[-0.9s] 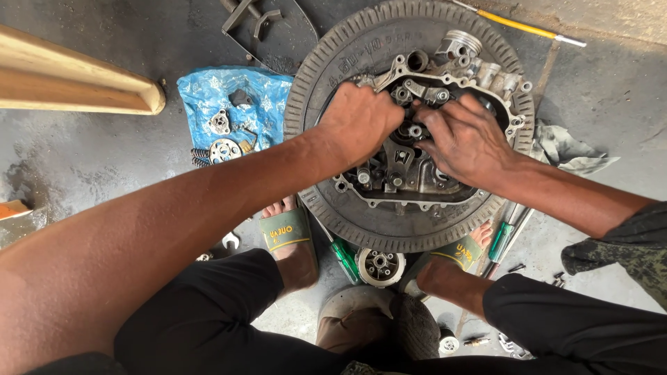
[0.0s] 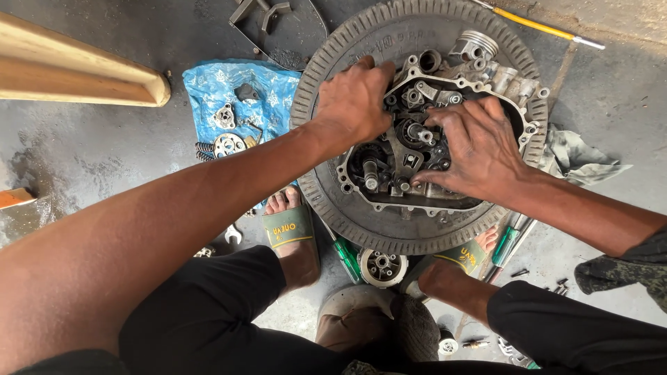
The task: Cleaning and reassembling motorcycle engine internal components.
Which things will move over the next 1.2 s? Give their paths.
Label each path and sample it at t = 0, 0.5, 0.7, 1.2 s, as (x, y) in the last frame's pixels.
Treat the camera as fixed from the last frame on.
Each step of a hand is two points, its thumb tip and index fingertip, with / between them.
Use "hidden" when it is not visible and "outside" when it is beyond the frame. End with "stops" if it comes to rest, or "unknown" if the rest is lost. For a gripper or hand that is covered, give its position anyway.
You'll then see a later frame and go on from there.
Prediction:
left hand: (370, 116)/(381, 81) (378, 122)/(389, 73) (385, 126)/(389, 81) (387, 131)/(393, 79)

